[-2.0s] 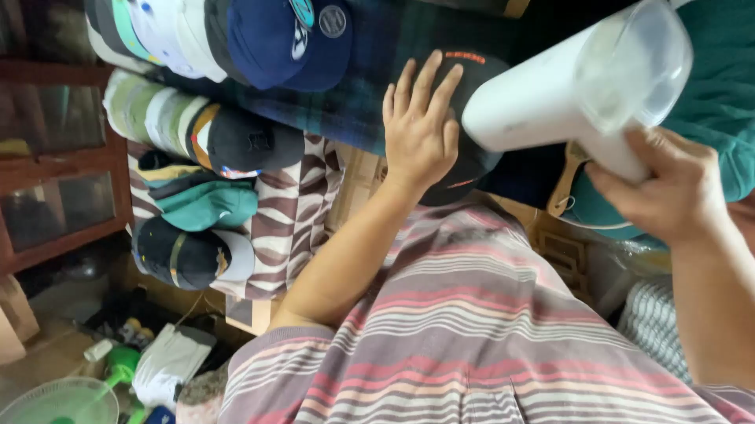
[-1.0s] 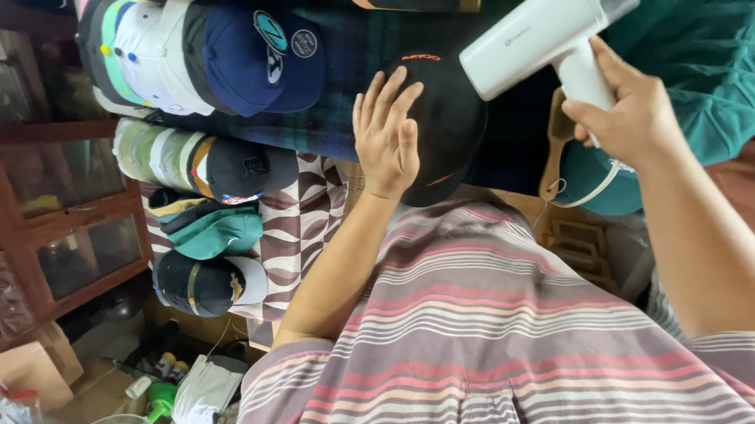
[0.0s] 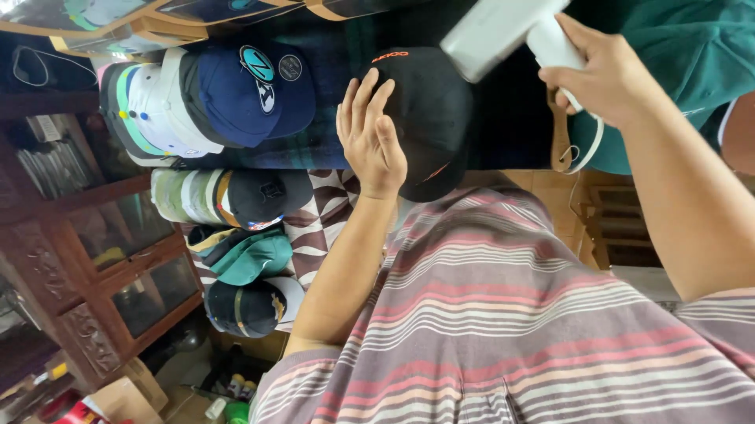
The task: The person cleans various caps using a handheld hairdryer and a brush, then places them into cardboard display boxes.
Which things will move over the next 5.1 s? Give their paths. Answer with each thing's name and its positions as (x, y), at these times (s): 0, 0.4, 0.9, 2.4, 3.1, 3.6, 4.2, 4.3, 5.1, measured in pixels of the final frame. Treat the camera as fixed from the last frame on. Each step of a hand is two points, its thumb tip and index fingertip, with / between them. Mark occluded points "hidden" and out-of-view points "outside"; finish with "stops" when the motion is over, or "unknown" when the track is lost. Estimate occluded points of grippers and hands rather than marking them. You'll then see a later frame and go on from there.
white handheld hairdryer: (513, 26) (531, 63) (542, 104) (498, 190) (458, 216) (456, 220) (498, 198) (490, 203) (424, 217)
black cap with orange embroidery: (419, 121) (420, 126) (418, 136) (387, 168) (381, 159) (378, 161) (381, 161) (383, 164) (395, 168)
left hand: (381, 120)/(393, 84) (376, 121)/(391, 84) (399, 116)/(408, 88) (393, 142)/(397, 102) stops
right hand: (545, 75)/(549, 12) (541, 141)/(575, 73) (524, 177)/(573, 126) (452, 219)/(469, 207) (414, 243)/(424, 241) (403, 249)/(435, 236) (447, 234)/(481, 215) (439, 241)/(471, 223) (410, 262)/(424, 251)

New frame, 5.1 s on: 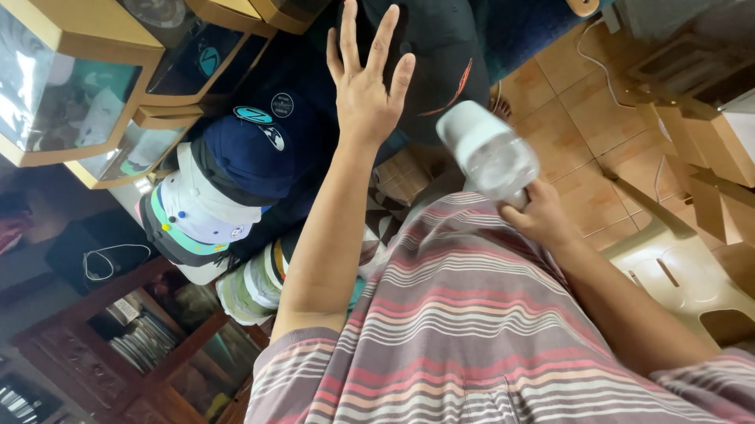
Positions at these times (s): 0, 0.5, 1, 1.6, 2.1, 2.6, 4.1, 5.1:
white handheld hairdryer: (487, 151) (398, 172) (502, 154) (441, 145) (369, 120) outside (289, 101) (303, 139)
black cap with orange embroidery: (431, 65) (433, 71) (417, 80) (364, 80) (353, 78) (379, 95) (361, 97) (377, 112)
left hand: (410, 58)/(394, 11) (408, 62)/(390, 19) (409, 64)/(391, 28) (457, 216)/(389, 156) (388, 161)/(333, 112) (358, 31)/(314, 10) (299, 112)/(308, 110) (320, 156)/(323, 147)
right hand: (503, 205)/(510, 187) (440, 202)/(419, 170) (527, 205)/(523, 168) (479, 204)/(475, 191) (383, 45)/(377, 6) (397, 15)/outside (355, 66)/(338, 26) (352, 54)/(335, 18)

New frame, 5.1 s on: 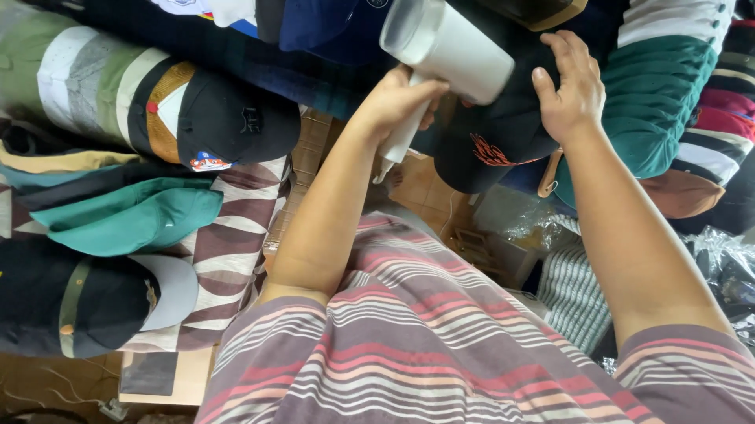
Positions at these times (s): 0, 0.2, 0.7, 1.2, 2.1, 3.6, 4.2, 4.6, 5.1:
white handheld hairdryer: (444, 57) (447, 67) (460, 120) (472, 133) (432, 172) (507, 219) (468, 162) (469, 203) (554, 194)
black cap with orange embroidery: (498, 118) (500, 119) (506, 130) (505, 135) (501, 111) (501, 122) (508, 127) (508, 122) (519, 110)
left hand: (445, 87)/(433, 80) (448, 101)/(440, 91) (469, 151)/(458, 155) (493, 163)/(474, 154) (451, 195)/(445, 185) (538, 227)/(526, 222) (471, 171)/(452, 167) (495, 211)/(494, 219) (561, 218)/(523, 190)
right hand: (537, 71)/(544, 37) (538, 70)/(546, 35) (529, 94)/(520, 61) (534, 92)/(519, 64) (539, 73)/(526, 46) (523, 96)/(511, 73) (523, 121)/(511, 96) (516, 113)/(507, 92) (623, 121)/(620, 126)

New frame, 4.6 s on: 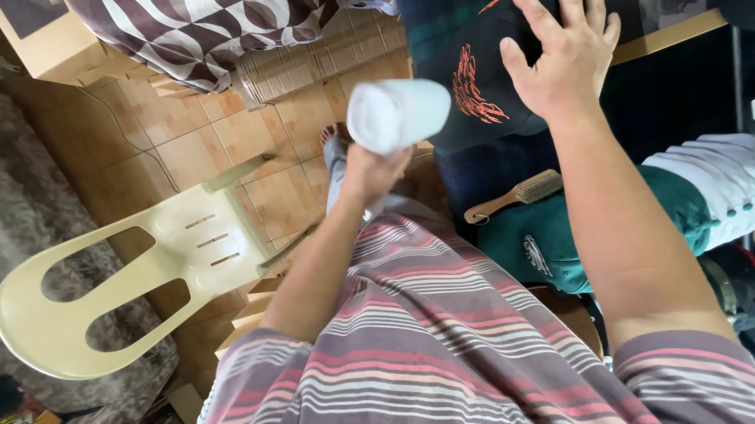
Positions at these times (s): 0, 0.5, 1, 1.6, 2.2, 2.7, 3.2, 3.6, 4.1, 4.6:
white handheld hairdryer: (396, 115) (466, 185) (589, 163) (589, 169) (559, 182) (517, 194) (555, 185) (569, 170) (634, 118) (644, 102)
black cap with orange embroidery: (495, 71) (515, 70) (515, 70) (538, 65) (545, 66) (544, 62) (540, 55) (539, 54) (544, 55) (554, 52)
left hand: (409, 149)/(402, 160) (451, 214)/(448, 153) (518, 173)/(553, 150) (568, 45)/outside (570, 50)/(606, 3) (568, 51)/(611, 36) (554, 47)/(597, 54) (558, 45)/(598, 57) (585, 62)/(617, 43) (608, 62)/(631, 20)
right hand: (508, 38)/outside (582, 130)/(575, 131) (543, 178)/(537, 179) (554, 186)/(559, 172) (522, 185)/(527, 188) (485, 196)/(499, 186) (519, 187)/(533, 180) (547, 189)/(575, 176) (605, 131)/(598, 143) (625, 131)/(628, 144)

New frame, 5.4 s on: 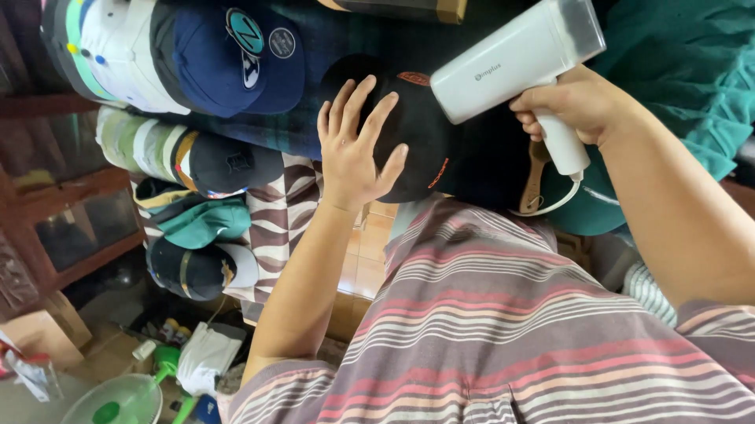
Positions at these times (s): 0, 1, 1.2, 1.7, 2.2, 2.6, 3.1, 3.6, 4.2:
white handheld hairdryer: (521, 66) (453, 253) (447, 253) (440, 242) (476, 206) (479, 206) (495, 184) (513, 165) (453, 244)
black cap with orange embroidery: (399, 132) (385, 163) (384, 160) (389, 154) (397, 162) (406, 154) (405, 157) (411, 170) (387, 175)
left hand: (404, 141)/(395, 98) (368, 153)/(377, 120) (360, 160)/(353, 120) (370, 177)/(342, 128) (395, 159)/(381, 108) (384, 150)/(356, 116) (382, 151)/(356, 117) (384, 159)/(376, 122) (399, 159)/(420, 123)
right hand: (514, 107)/(509, 104) (408, 251)/(406, 257) (397, 249)/(394, 254) (438, 234)/(434, 240) (445, 222)/(441, 237) (456, 222)/(457, 233) (467, 209)/(470, 214) (488, 193)/(490, 185) (420, 248)/(418, 252)

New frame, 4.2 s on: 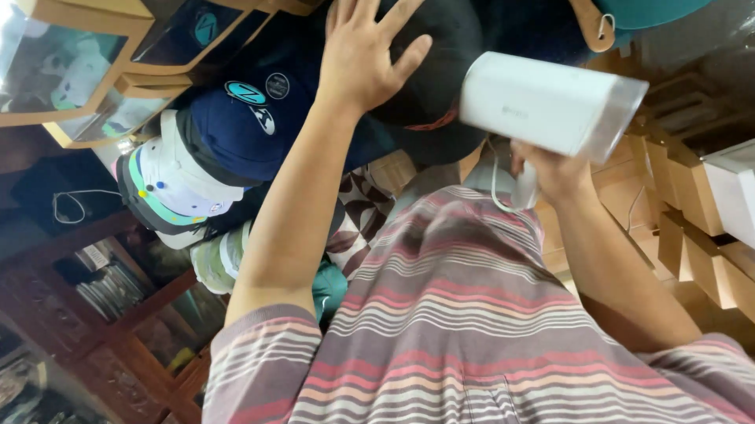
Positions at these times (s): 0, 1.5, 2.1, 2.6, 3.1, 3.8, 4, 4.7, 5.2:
white handheld hairdryer: (549, 108) (410, 186) (525, 141) (476, 182) (405, 188) (547, 112) (554, 20) outside outside
black cap with orange embroidery: (425, 73) (436, 84) (430, 85) (436, 83) (431, 85) (430, 49) (426, 45) (410, 72) (405, 71)
left hand: (424, 39)/outside (425, 33)/outside (425, 36)/outside (424, 34)/outside (422, 35)/(409, 5) (424, 26)/outside (419, 29)/outside (349, 108)/(341, 87) (362, 105)/(339, 83)
right hand: (515, 143)/(516, 150) (413, 220)/(439, 164) (504, 160)/(505, 135) (471, 194)/(479, 167) (437, 214)/(429, 160) (533, 128)/(535, 109) (531, 48)/(535, 33) outside (455, 30)/outside

